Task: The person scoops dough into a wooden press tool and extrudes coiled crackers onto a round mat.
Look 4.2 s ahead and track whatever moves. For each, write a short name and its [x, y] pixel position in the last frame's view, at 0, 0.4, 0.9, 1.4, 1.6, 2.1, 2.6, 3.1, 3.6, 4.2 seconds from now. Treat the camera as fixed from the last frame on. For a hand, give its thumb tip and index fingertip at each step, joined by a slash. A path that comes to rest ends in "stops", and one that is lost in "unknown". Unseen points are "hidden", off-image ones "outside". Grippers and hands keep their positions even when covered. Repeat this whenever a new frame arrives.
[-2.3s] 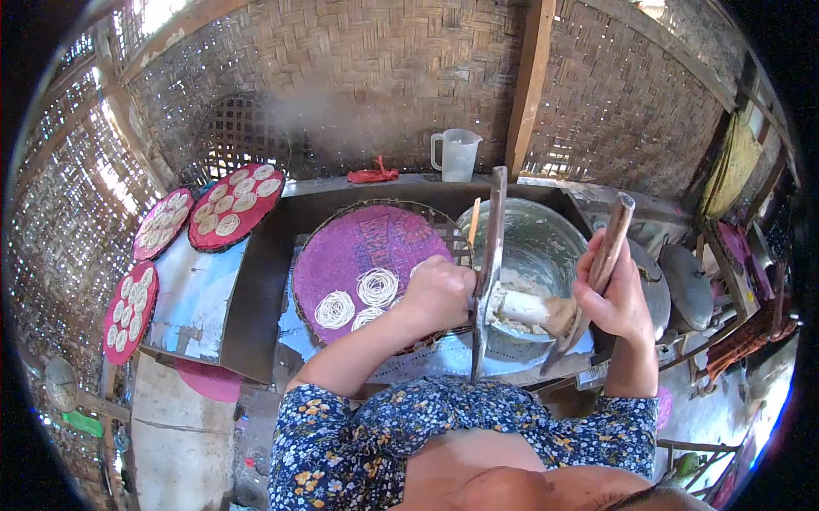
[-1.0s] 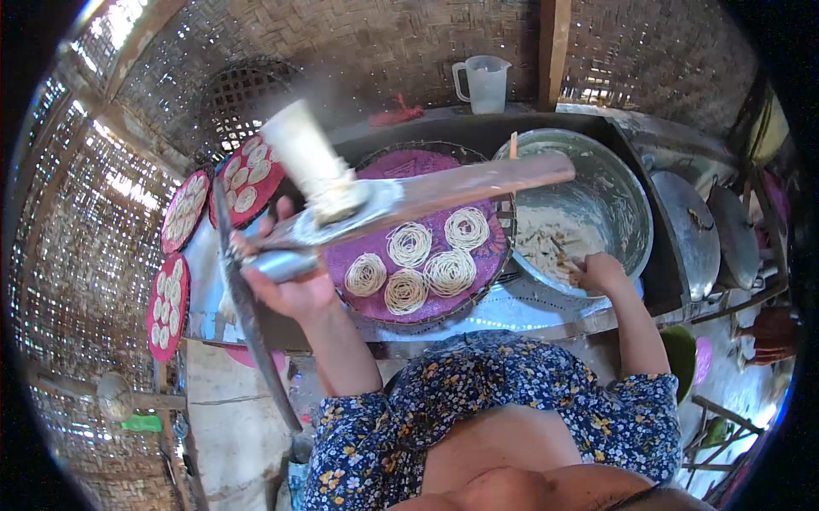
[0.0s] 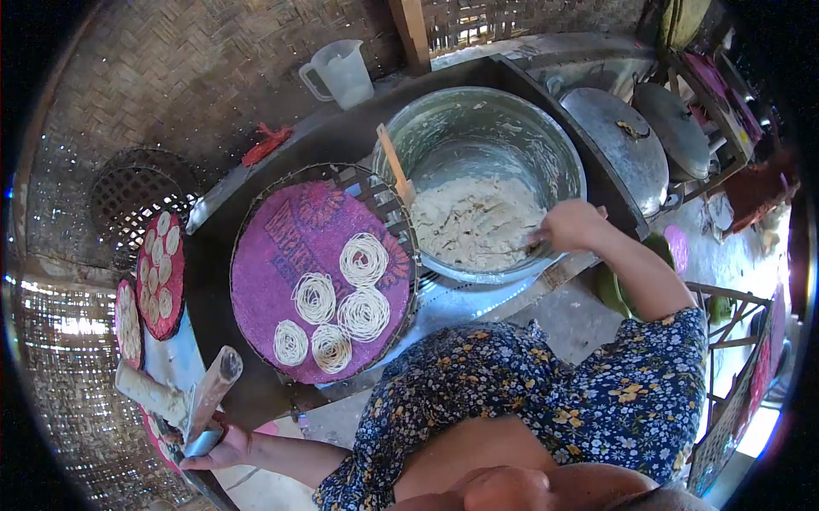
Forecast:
metal press cylinder with handles: [195, 447] [190, 441] [184, 418] [369, 273] [373, 271] [390, 255] [398, 246] [357, 213] [358, 196] [230, 267]
wooden press plunger with handles: [192, 409] [197, 400] [265, 371] [422, 302] [426, 296] [435, 286] [406, 325] [415, 271] [438, 277] [363, 293]
wooden dough spatula: [525, 240] [512, 259] [523, 245] [493, 222] [485, 249] [440, 340] [485, 318] [529, 234] [459, 242] [518, 210]
left hand: [183, 466]/[165, 433] [179, 458]/[160, 419] [189, 436]/[175, 388] [391, 288]/[366, 241] [401, 287]/[380, 239] [404, 267]/[392, 233] [416, 261]/[396, 226] [385, 237]/[368, 210] [387, 213]/[371, 186] [283, 270]/[267, 234]
right hand: [550, 245]/[562, 236] [540, 263]/[544, 261] [574, 248]/[565, 238] [583, 277]/[565, 220] [589, 266]/[569, 213] [498, 326]/[473, 323] [587, 307]/[571, 296] [598, 255]/[619, 232] [509, 262]/[518, 246] [546, 238]/[556, 218]

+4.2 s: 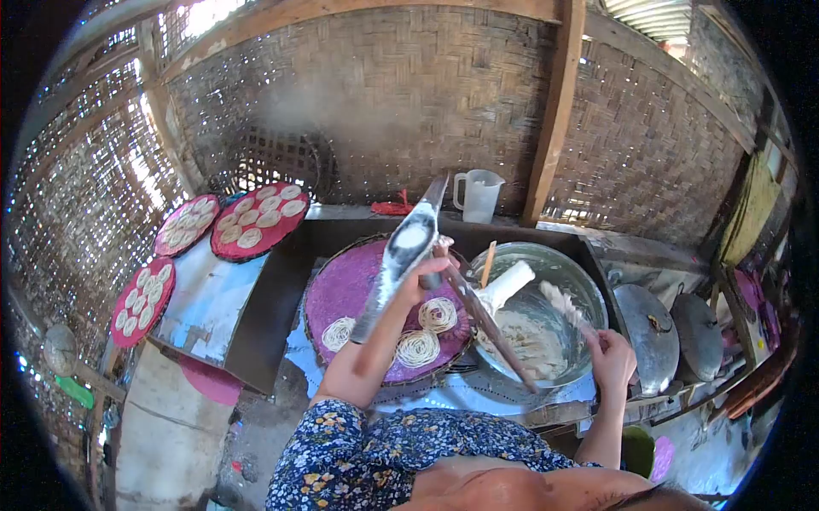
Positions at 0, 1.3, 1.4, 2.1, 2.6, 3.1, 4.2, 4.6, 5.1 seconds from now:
metal press cylinder with handles: [409, 243] [431, 313] [424, 310] [419, 305] [423, 311] [411, 322] [243, 370] [256, 365] [244, 377]
wooden press plunger with handles: [481, 310] [517, 295] [522, 294] [517, 297] [511, 310] [440, 315] [214, 384] [229, 379] [220, 393]
wooden dough spatula: [576, 317] hidden hidden hidden hidden hidden [531, 346] hidden hidden
left hand: [447, 267]/[447, 244] [453, 328]/[464, 313] [454, 338]/[459, 320] [450, 331]/[457, 298] [438, 328]/[433, 296] [429, 346]/[423, 314] [255, 348]/[245, 349] [271, 359]/[266, 337] [253, 362]/[250, 366]
right hand: [587, 337]/[595, 331] [540, 290]/[505, 287] [542, 292]/[506, 288] [524, 303]/[543, 261] [506, 329]/[529, 256] [442, 374]/[445, 313] [468, 345]/[465, 354] [461, 356]/[462, 354] [379, 298]/[368, 295]

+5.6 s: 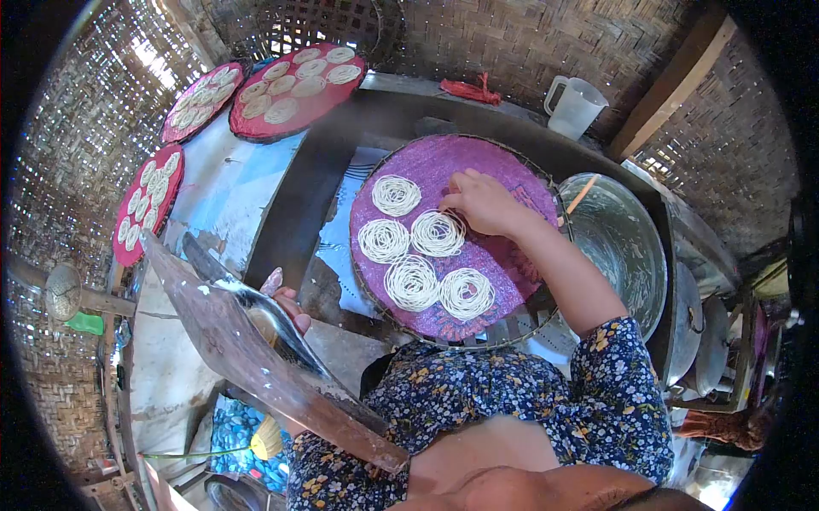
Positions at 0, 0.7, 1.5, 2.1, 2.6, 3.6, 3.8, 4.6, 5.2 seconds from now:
metal press cylinder with handles: [271, 322] [275, 325] [277, 323] [278, 324] [278, 324] [280, 324] [280, 325] [279, 325] [436, 258]
wooden press plunger with handles: [238, 347] [244, 351] [245, 349] [247, 350] [246, 350] [250, 349] [250, 350] [247, 350] [487, 234]
left hand: [264, 291]/[265, 304] [266, 291]/[266, 302] [268, 291]/[274, 299] [283, 312]/[286, 304] [295, 317]/[295, 307] [296, 312]/[294, 305] [296, 312]/[295, 310] [286, 310]/[292, 302] [472, 266]/[455, 224]
right hand: [460, 213]/[450, 211] [462, 211]/[451, 206] [460, 216]/[458, 210] [461, 213]/[461, 208] [455, 211]/[452, 208] [444, 202]/[443, 197] [440, 209]/[439, 204] [539, 226]/[539, 221] [594, 344]/[559, 284]

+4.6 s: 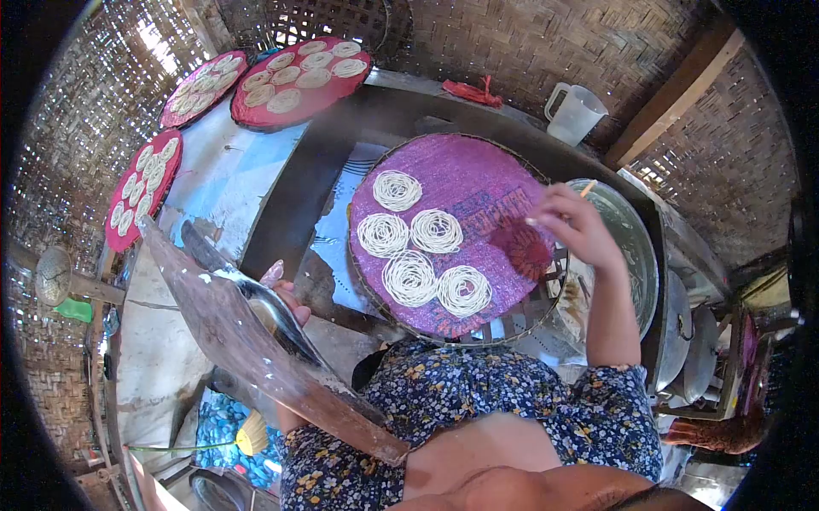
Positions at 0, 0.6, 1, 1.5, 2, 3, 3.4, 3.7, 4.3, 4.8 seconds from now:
metal press cylinder with handles: [274, 314] [439, 251] [562, 330] [537, 244] [529, 238] [526, 241] [523, 220] [513, 195] [588, 187] [468, 191]
wooden press plunger with handles: [241, 340] [491, 229] [630, 295] [578, 234] [568, 228] [581, 267] [578, 263] [571, 255] [614, 228] [511, 220]
left hand: [282, 300]/[288, 291] [474, 260]/[459, 218] [573, 207]/[640, 77] [452, 84]/[496, 96] [420, 87]/[458, 102] [427, 90]/[473, 128] [513, 115]/[562, 143] [532, 205]/[531, 213] [507, 236]/[498, 219] [509, 242]/[502, 203]
right hand: [540, 224]/[539, 220] [592, 339]/[557, 282] [638, 382]/[553, 346] [610, 289]/[566, 282] [603, 304]/[580, 281] [606, 355]/[592, 298] [607, 348]/[600, 299] [603, 337]/[596, 288] [621, 309]/[607, 270] [562, 318]/[550, 265]

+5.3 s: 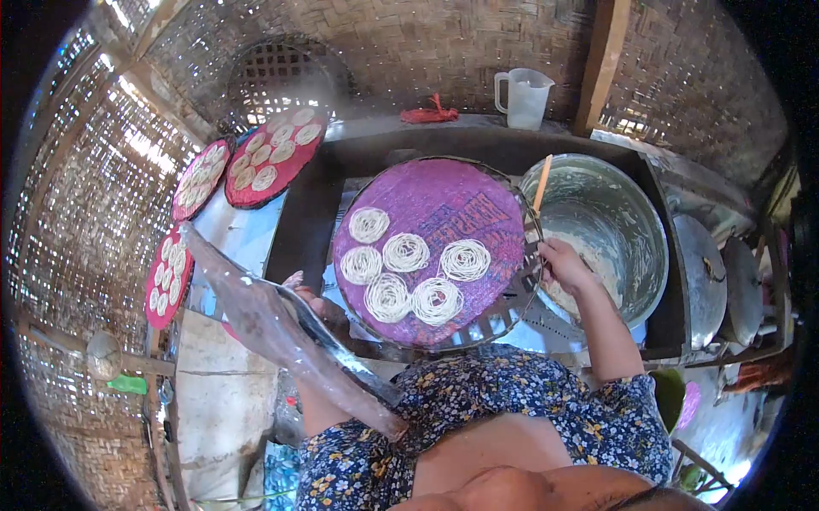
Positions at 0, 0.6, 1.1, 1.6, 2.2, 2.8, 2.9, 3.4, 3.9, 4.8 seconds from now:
metal press cylinder with handles: [314, 332] [335, 259] [493, 277] [481, 260] [463, 240] [482, 251] [492, 246] [488, 208] [531, 181] [452, 214]
wooden press plunger with handles: [275, 330] [388, 271] [527, 253] [514, 249] [511, 244] [535, 262] [545, 259] [542, 239] [571, 210] [461, 190]
left hand: [277, 296]/[287, 278] [393, 283]/[377, 257] [365, 125]/[432, 109] [376, 152]/[408, 171] [342, 144]/[374, 165] [367, 146]/[401, 175] [392, 136]/[432, 158] [518, 228]/[527, 234] [485, 268]/[483, 236] [337, 131]/[372, 105]
right hand: [539, 246]/[535, 254] [528, 339]/[504, 314] [584, 294]/[547, 305] [568, 291]/[572, 306] [571, 300]/[568, 271] [582, 319]/[581, 290] [586, 318]/[587, 295] [583, 296]/[588, 290] [601, 265]/[594, 277] [507, 207]/[514, 239]

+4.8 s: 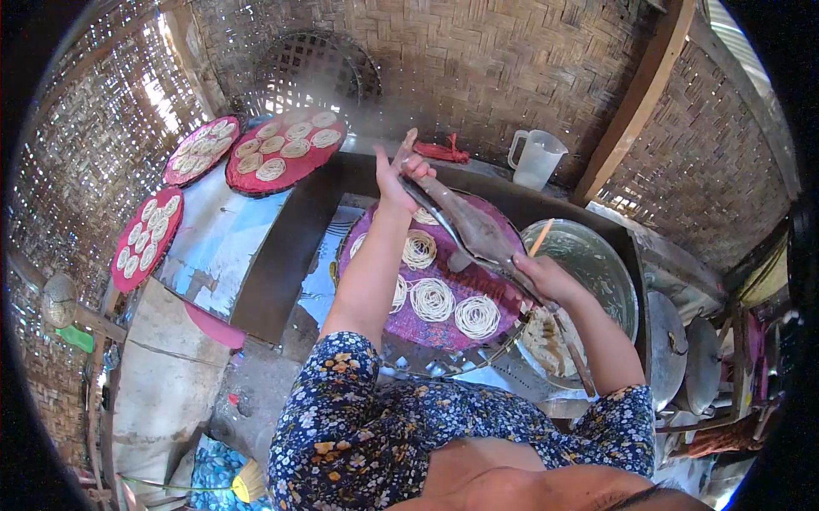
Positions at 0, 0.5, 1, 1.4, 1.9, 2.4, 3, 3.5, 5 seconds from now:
metal press cylinder with handles: [466, 253] [461, 231] [457, 212] [464, 251] [503, 270] [497, 239] [526, 221] [525, 233] [558, 309]
wooden press plunger with handles: [479, 233] [489, 220] [494, 211] [497, 248] [524, 248] [524, 234] [547, 224] [549, 224] [640, 371]
left hand: [374, 146]/[415, 131] [352, 113]/[406, 95] [351, 100]/[398, 84] [359, 120]/[409, 115] [418, 122]/[477, 123] [495, 229]/[501, 226] [470, 247]/[462, 243] [497, 256]/[496, 208] [552, 322]/[549, 305]
right hand: [518, 256]/[515, 286] [532, 257]/[536, 279] [536, 254]/[543, 261] [533, 285]/[533, 295] [552, 292]/[551, 301] [552, 281]/[553, 289] [568, 272]/[563, 281] [565, 279]/[546, 286] [681, 337]/[698, 314]

